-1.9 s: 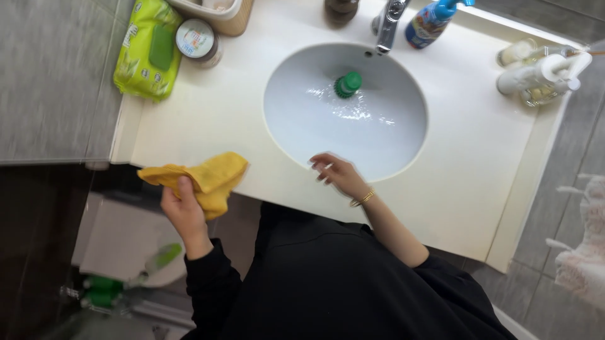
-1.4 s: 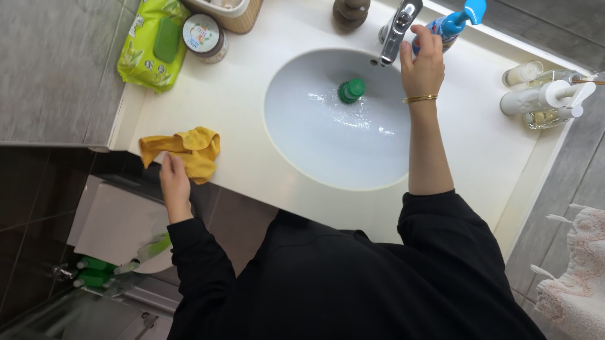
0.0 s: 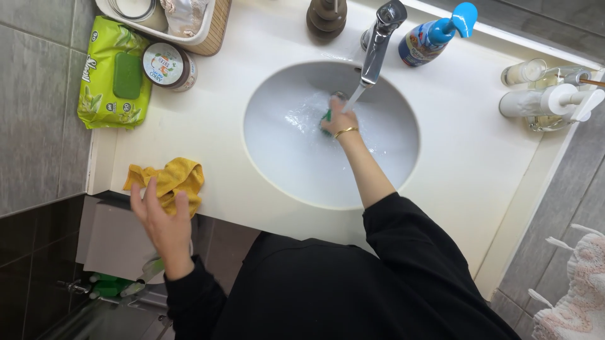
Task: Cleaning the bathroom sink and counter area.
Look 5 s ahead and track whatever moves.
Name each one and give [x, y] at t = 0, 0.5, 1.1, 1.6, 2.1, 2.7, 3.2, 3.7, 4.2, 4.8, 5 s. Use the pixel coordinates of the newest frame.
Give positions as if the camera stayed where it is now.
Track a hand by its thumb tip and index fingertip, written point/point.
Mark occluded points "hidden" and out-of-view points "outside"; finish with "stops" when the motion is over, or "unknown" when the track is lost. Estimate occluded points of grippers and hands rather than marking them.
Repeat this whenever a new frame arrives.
green scrub brush: [328, 120] [327, 96] [341, 106] [350, 134] [344, 132] [335, 129] [310, 121] [321, 116] [326, 111] stops
paper towel roll: outside outside outside outside outside outside outside outside [210, 161] [227, 185] [204, 154]
left hand: [183, 194]/[153, 180] [176, 207]/[152, 195] [192, 196]/[172, 181] [269, 117]/[266, 94] [382, 68]/[392, 30] [233, 160]/[226, 137] [155, 103]/[144, 77] outside [156, 165]/[158, 152] [195, 194]/[201, 173] [177, 165]/[174, 141]
right hand: [320, 124]/[328, 107] [328, 101]/[333, 85] [348, 120]/[344, 101] [341, 115]/[345, 107] [335, 123]/[338, 117] [333, 138]/[341, 114] [303, 132]/[321, 102] [312, 124]/[333, 96] [300, 118]/[300, 96] [291, 148]/[281, 150] [300, 156]/[289, 154]

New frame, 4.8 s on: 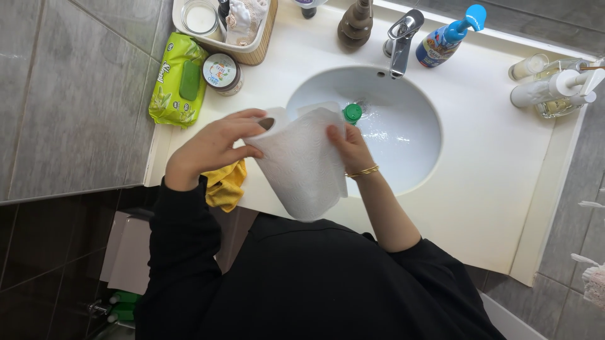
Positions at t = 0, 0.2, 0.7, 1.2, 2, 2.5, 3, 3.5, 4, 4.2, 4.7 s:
paper towel roll: [284, 156] [261, 133] outside outside outside stops
white paper towel sheet: [320, 156] [316, 162] [388, 139] [470, 155] [384, 178] [373, 101] [375, 108] [381, 111] [395, 141] [386, 154] [375, 138]
left hand: [261, 159]/[265, 141] [244, 137]/[241, 118] [153, 1]/outside outside [391, 166]/[397, 167] [330, 178]/[326, 165] [314, 196]/[310, 184] [287, 216]/[289, 216] [304, 201]/[304, 202] [305, 200]/[304, 202] [357, 114]/[363, 97]
right hand: [332, 129]/[321, 135] [342, 135]/[329, 138] [433, 130]/[413, 116] [494, 174]/[492, 154] [391, 177]/[397, 155] [367, 105]/[359, 94] [364, 116]/[359, 108] [368, 113]/[365, 113] [398, 130]/[396, 128] [379, 148]/[378, 142] [387, 143]/[379, 132]

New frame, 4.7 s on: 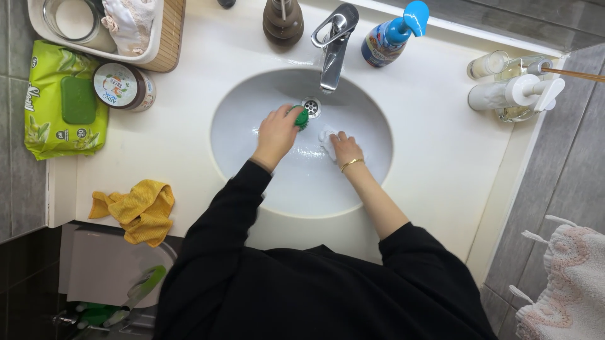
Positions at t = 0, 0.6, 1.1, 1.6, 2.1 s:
green scrub brush: [300, 117] [270, 153] [264, 165] [278, 140] [313, 108]
white paper towel sheet: [328, 144] [309, 119] [319, 125] [332, 154] [372, 157]
left hand: [297, 129]/[301, 109] [273, 163]/[265, 140] [265, 176]/[254, 156] [276, 152]/[268, 131] [312, 121]/[316, 96]
right hand: [340, 149]/[332, 137] [317, 109]/[316, 106] [319, 121]/[316, 122] [330, 152]/[325, 149] [376, 149]/[371, 144]

